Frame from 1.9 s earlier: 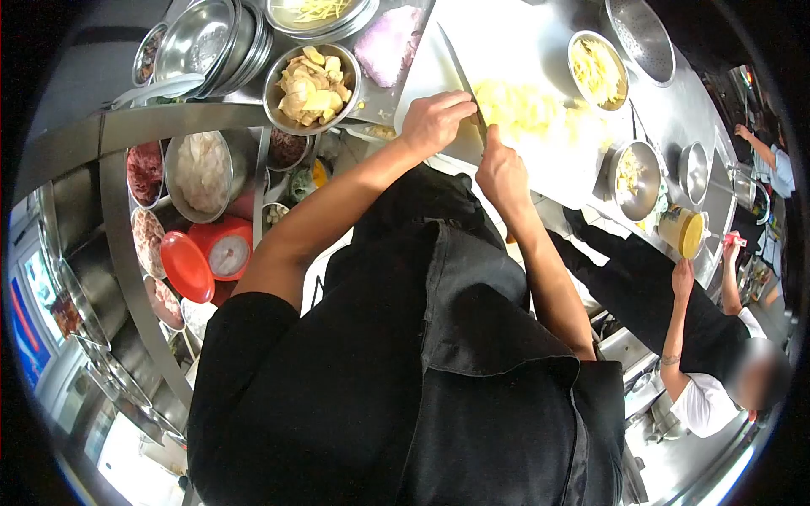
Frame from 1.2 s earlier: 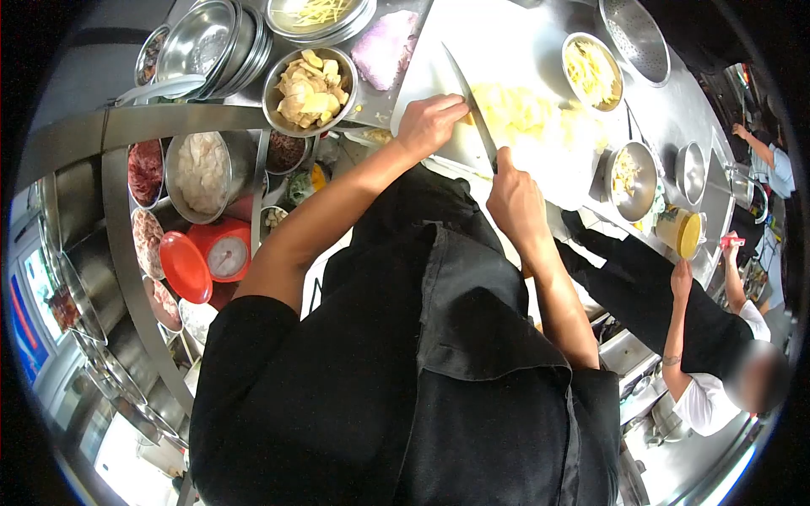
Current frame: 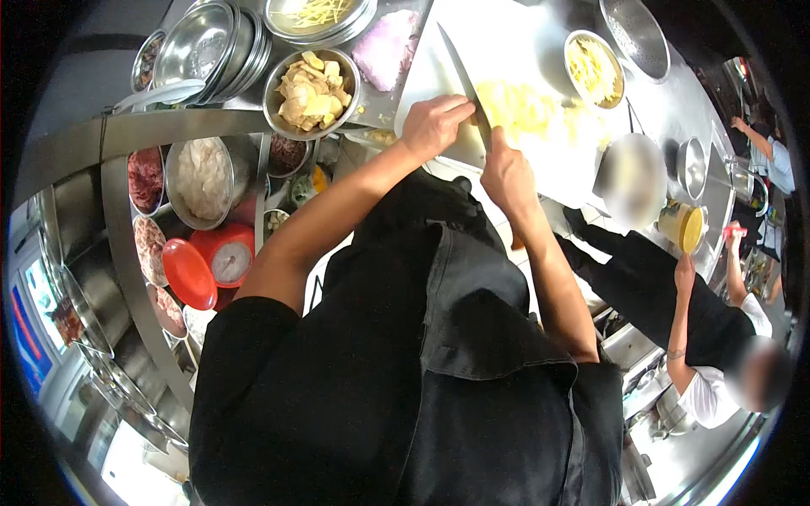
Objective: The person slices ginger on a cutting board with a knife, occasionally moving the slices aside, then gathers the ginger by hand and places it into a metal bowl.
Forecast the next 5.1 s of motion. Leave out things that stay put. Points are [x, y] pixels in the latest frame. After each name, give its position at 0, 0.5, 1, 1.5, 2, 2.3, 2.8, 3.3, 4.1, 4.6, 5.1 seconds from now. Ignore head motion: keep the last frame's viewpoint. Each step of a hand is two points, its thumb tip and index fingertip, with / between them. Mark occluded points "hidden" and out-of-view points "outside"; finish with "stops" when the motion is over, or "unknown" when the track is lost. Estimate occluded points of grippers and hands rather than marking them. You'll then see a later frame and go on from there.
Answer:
large knife with orange handle: [470, 89] [463, 82] [466, 85] [475, 92] [474, 95] [478, 98] [478, 98] [478, 96] [474, 99] [484, 108] [481, 100]
right hand: [495, 160]/[495, 142] [491, 149]/[490, 128] [489, 152]/[490, 136] [492, 154]/[500, 136] [501, 158]/[499, 142] [505, 166]/[504, 148] [505, 166]/[503, 149] [506, 168]/[505, 150] [500, 160]/[501, 148] [513, 173]/[511, 156] [503, 160]/[509, 148]

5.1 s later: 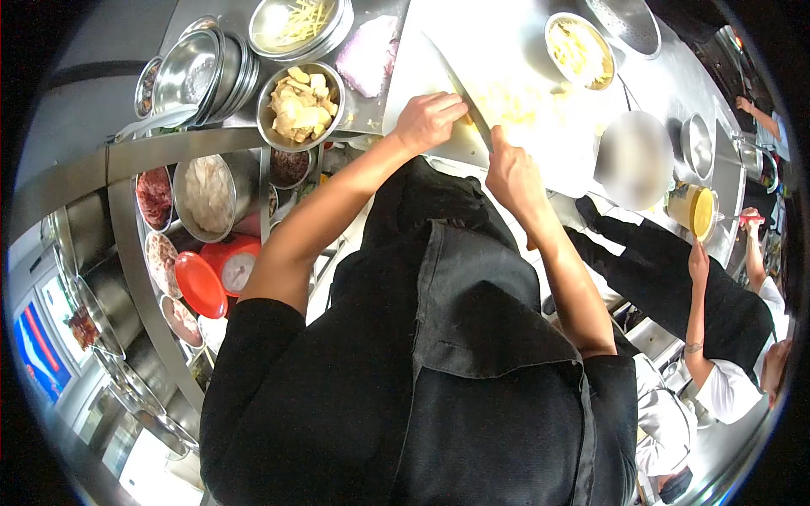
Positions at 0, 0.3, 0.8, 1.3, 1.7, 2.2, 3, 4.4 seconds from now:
large knife with orange handle: [463, 95] [463, 91] [478, 83] [484, 97] [507, 96] [540, 96] [547, 111] [652, 162]
pile of ginger slices: [519, 104] [519, 104] [519, 104] [519, 104] [504, 118] [496, 107] [498, 109] [515, 103]
left hand: [450, 115]/[462, 108] [451, 113]/[464, 106] [448, 108]/[459, 103] [484, 120]/[502, 108] [482, 122]/[494, 118] [459, 107]/[468, 103] [460, 116]/[464, 113] [471, 104]/[483, 102]
right hand: [492, 154]/[497, 141] [491, 151]/[496, 136] [503, 141]/[509, 121] [526, 163]/[530, 141] [549, 166]/[554, 154] [569, 166]/[578, 151] [577, 183]/[593, 163] [634, 228]/[654, 224]

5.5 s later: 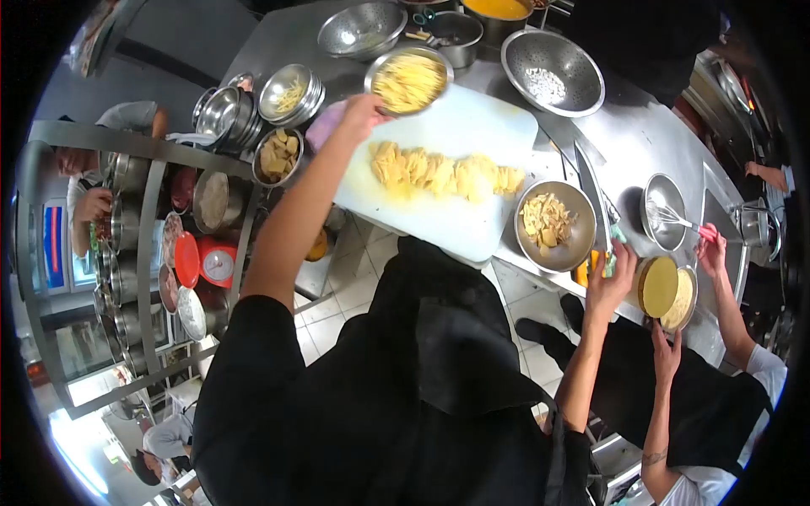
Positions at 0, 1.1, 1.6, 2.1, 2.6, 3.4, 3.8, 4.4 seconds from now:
pile of ginger slices: [443, 173] [448, 179] [466, 134] [480, 120] [487, 123] [469, 115] stops
metal bowl of julienned ginger: [409, 81] [368, 94] [368, 94] [368, 94] [368, 94] [354, 111] [325, 148] [358, 96]
left hand: [384, 101]/[390, 99] [429, 193]/[425, 154] [452, 141]/[452, 113] [466, 128]/[479, 90] [464, 125]/[484, 99] [333, 127]/[333, 118] [311, 169]/[309, 158] [340, 122]/[337, 119]
right hand: [598, 253]/[609, 239] [457, 167]/[485, 154] [473, 133]/[499, 127] [496, 113]/[518, 104] [461, 144]/[476, 142] [410, 94]/[422, 99] [410, 99]/[426, 95] [413, 162]/[417, 168]

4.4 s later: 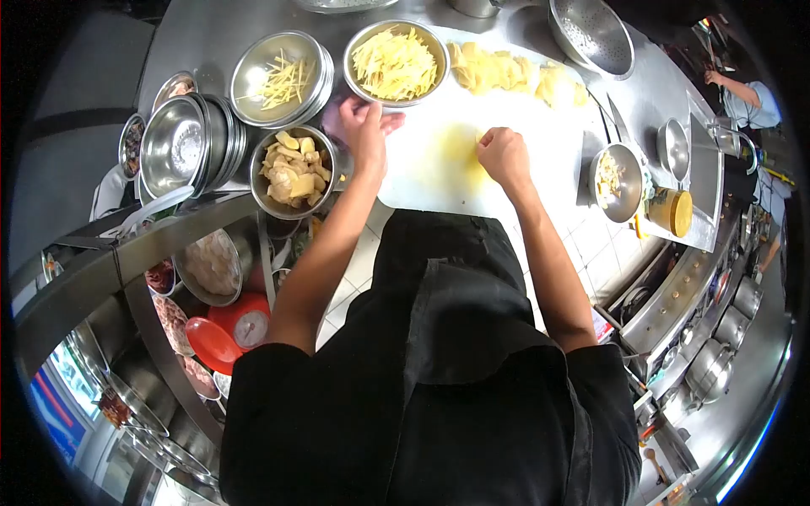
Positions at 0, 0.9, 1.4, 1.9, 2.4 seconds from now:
large knife with orange handle: [621, 128] [621, 128] [621, 128] [621, 128] [622, 151]
left hand: [379, 103]/[360, 99] [465, 203]/[490, 208] [423, 207]/[446, 210] [526, 179]/[536, 198] [625, 186]/[628, 159]
right hand: [483, 139]/[485, 144] [479, 222]/[472, 201] [408, 171]/[401, 139] [591, 237]/[594, 215] [645, 229]/[653, 210]

